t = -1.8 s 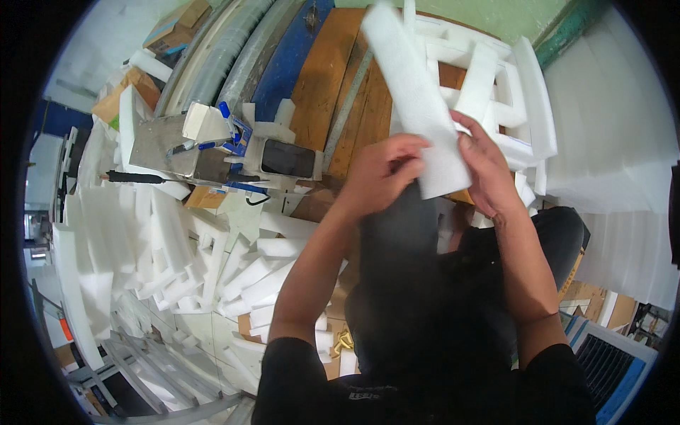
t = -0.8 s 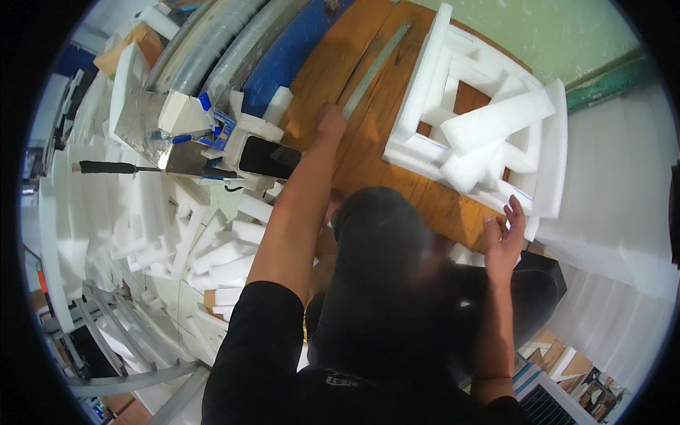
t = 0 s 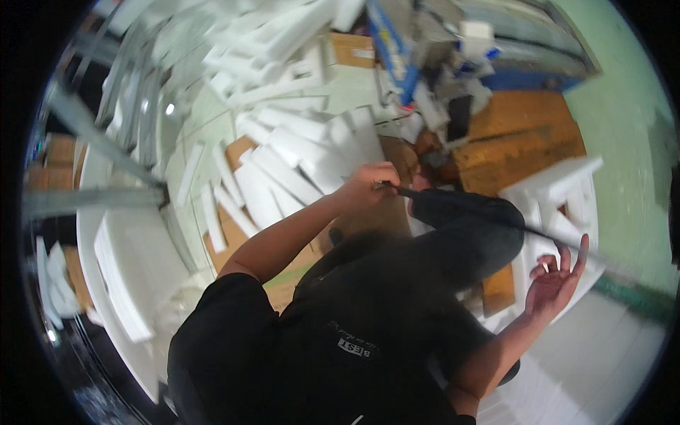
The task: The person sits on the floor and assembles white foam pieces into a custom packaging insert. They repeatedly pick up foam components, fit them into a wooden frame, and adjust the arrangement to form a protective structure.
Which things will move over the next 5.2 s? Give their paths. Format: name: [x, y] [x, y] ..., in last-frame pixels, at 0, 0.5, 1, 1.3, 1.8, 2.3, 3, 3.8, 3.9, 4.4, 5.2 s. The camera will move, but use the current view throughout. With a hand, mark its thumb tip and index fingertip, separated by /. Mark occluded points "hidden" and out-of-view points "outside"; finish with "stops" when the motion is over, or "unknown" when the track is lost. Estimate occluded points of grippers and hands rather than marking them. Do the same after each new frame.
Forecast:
long steel ruler: [499, 220] [288, 175] [255, 217] [206, 248] [231, 253] [253, 248] [201, 206] [192, 213] [198, 223] [185, 208] [173, 229]
narrow white foam bar: [189, 174] [189, 174] [189, 174] [189, 174] [189, 174] [189, 174] [189, 174] [195, 184] [209, 191] [196, 187] [223, 226]
narrow white foam bar: [212, 218] [212, 218] [212, 218] [212, 218] [228, 179] [257, 143] [244, 169] stops
narrow white foam bar: [236, 212] [236, 212] [236, 212] [236, 212] [253, 223] [291, 190] [273, 193] stops
narrow white foam bar: [227, 175] [227, 175] [227, 175] [227, 175] [259, 197] hidden hidden hidden hidden hidden hidden
narrow white foam bar: hidden hidden hidden [205, 142] [225, 136] stops
left hand: [394, 191]/[395, 185] [273, 171]/[268, 167] [259, 217]/[266, 216] [211, 242]/[214, 243] [234, 248]/[235, 252] [255, 248]/[261, 250] [208, 214]/[210, 212] [198, 224]/[202, 228] [192, 243]/[198, 245] [186, 224]/[190, 229] [158, 276]/[165, 276]
right hand: [567, 268]/[577, 241] [384, 295]/[371, 247] [302, 254]/[304, 220] [309, 232]/[308, 212] [305, 236]/[304, 212] [303, 239]/[301, 213] [305, 239]/[301, 214] [302, 244]/[300, 226] [306, 243]/[305, 223] [297, 245]/[293, 224] [295, 246]/[288, 228]

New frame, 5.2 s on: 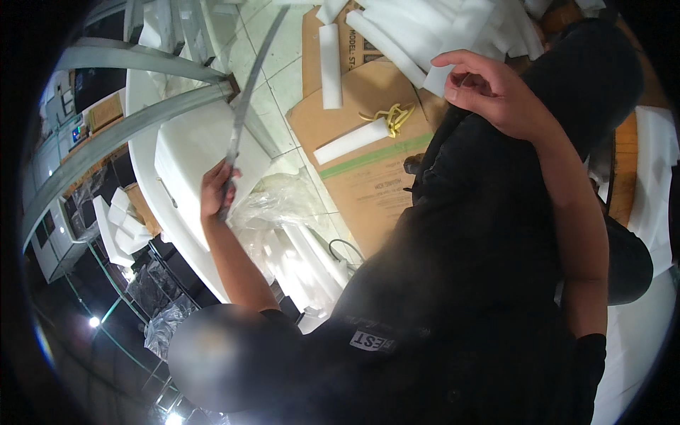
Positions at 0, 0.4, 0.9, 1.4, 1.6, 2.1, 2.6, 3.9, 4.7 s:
long steel ruler: [245, 101] [315, 139] [285, 229] [292, 134] [283, 125] [288, 106] [282, 13] [278, 92] [253, 23]
narrow white foam bar: [330, 67] [373, 76] [397, 96] [405, 73] [410, 77] [420, 41] [408, 45] [408, 45] hidden
narrow white foam bar: [351, 141] [351, 141] [351, 141] [343, 75] [342, 69] [384, 55] [392, 56] [392, 56] hidden
narrow white foam bar: outside outside outside outside outside outside outside [362, 59] [391, 24]
yellow strap: [393, 117] [393, 117] [393, 117] [414, 106] [434, 104] [434, 104] [434, 104] hidden hidden
left hand: [229, 164]/[238, 162] [263, 201]/[272, 198] [259, 252]/[264, 254] [278, 170]/[283, 176] [264, 161]/[269, 163] [245, 152]/[254, 153] [271, 41]/[268, 48] [257, 131]/[263, 140] [199, 142]/[208, 147]
right hand: [449, 93]/[434, 69] [454, 96]/[437, 69] [446, 105]/[431, 74] [446, 103]/[432, 70] [451, 106]/[437, 73] [463, 111]/[449, 78] [458, 113]/[449, 79] [455, 110]/[445, 74] [430, 117]/[422, 83]

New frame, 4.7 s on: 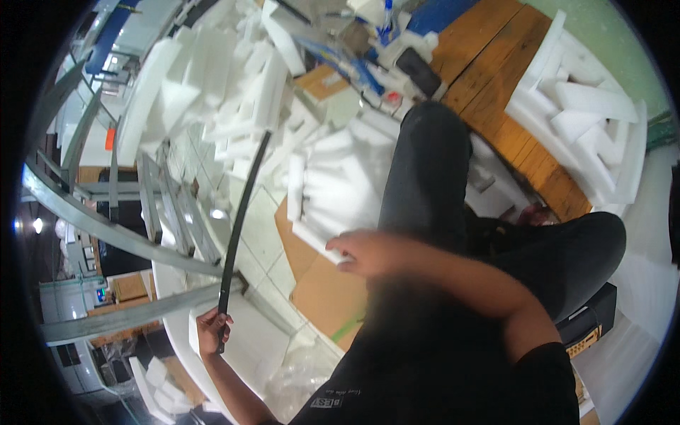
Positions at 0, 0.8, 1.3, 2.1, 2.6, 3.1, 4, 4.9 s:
long white foam strip: [597, 103] [597, 103] [597, 103] [597, 103] [599, 101] [588, 66] [622, 95] outside
white foam strip: [579, 120] [579, 120] [579, 120] [579, 120] [597, 91] [594, 81] [587, 61] hidden
long steel ruler: [237, 234] outside [349, 18] [348, 26] stops
left hand: [222, 312]/[228, 315] [364, 35]/[374, 40] [384, 29]/[389, 32] [447, 69]/[445, 66] [533, 81]/[524, 55] [534, 90]/[528, 62] [559, 90]/[544, 59] [574, 100]/[564, 69]
right hand: [342, 267]/[333, 248] [369, 247]/[363, 226] [390, 240]/[379, 220] [579, 165]/[581, 157] [572, 99]/[585, 123] [556, 89]/[578, 92] [614, 146]/[632, 127] [516, 3]/outside

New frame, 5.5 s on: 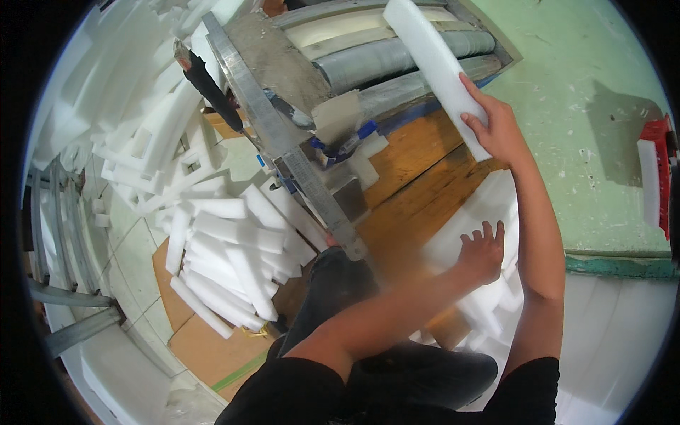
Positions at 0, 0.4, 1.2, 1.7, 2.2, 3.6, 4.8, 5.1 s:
long white foam strip: [438, 70] [417, 34] [406, 8] [468, 17] [459, 12] [532, 47] [565, 263] [518, 290]
left hand: [487, 259]/[494, 222] [482, 255]/[488, 215] [491, 251]/[486, 229] [495, 254]/[489, 231] [504, 227]/[498, 213] [461, 117]/[458, 123] [469, 208]/[464, 191] [455, 238]/[453, 209]
right hand: [465, 116]/[461, 73] [433, 58]/[427, 22] outside [439, 32]/[458, 34] [410, 10]/[410, 12] [476, 54]/[483, 52] [562, 264]/[556, 249] [509, 333]/[522, 318]

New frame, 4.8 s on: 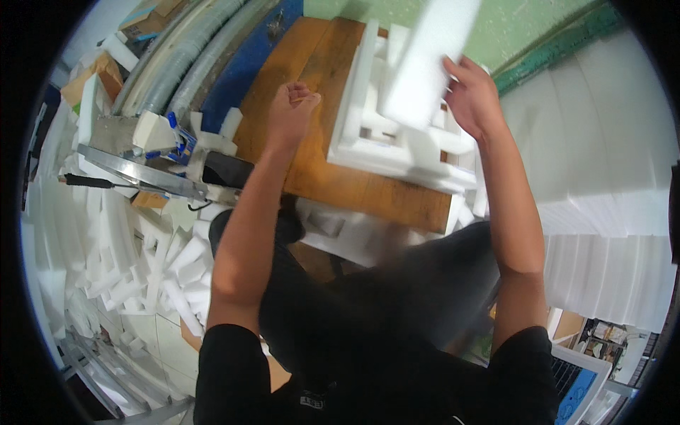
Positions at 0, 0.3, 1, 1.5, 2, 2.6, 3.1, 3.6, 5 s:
long white foam strip: [433, 51] [436, 119] [400, 159] [398, 157] [388, 158] [392, 163] [382, 158] [430, 166] [397, 158]
left hand: [314, 94]/[304, 86] [329, 126]/[314, 107] [344, 121]/[341, 126] [342, 118]/[339, 128] [356, 106]/[337, 103] [357, 110]/[328, 102] [351, 109]/[321, 99] [434, 169]/[458, 156] [452, 175]/[462, 151]
right hand: [443, 57]/[432, 54] [478, 173]/[479, 148] [469, 179]/[456, 156] [467, 172]/[451, 152] [452, 161]/[436, 139] [448, 158]/[431, 141] [443, 160]/[431, 142] [467, 142]/[479, 127] [476, 179]/[472, 170]

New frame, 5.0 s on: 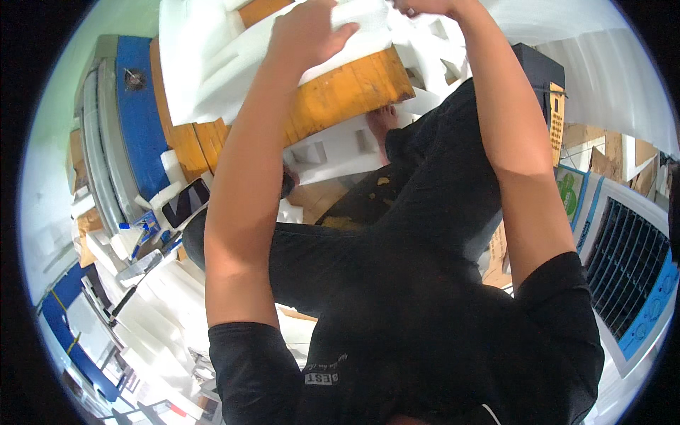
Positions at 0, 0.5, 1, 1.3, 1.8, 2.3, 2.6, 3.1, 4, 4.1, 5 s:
long white foam strip: [282, 64] [271, 71] [325, 45] [307, 59] [323, 64] [283, 78] [280, 69] [293, 62] [284, 65] [278, 71] [273, 63]
left hand: [349, 28]/outside [362, 22]/[352, 8] [301, 0]/outside [279, 40]/[267, 21] [269, 45]/[270, 27] [194, 67]/[152, 80] [204, 63]/[192, 71] [211, 54]/[197, 63] [221, 55]/[196, 68] [210, 62]/[196, 63] [216, 62]/[203, 72]
right hand: [401, 6]/outside [392, 23]/[405, 14] outside [337, 19]/[322, 4] [321, 25]/[310, 3] [285, 17]/outside [278, 32]/outside [300, 26]/outside [273, 54]/[269, 28] [266, 56]/[262, 29] [267, 60]/[269, 34]

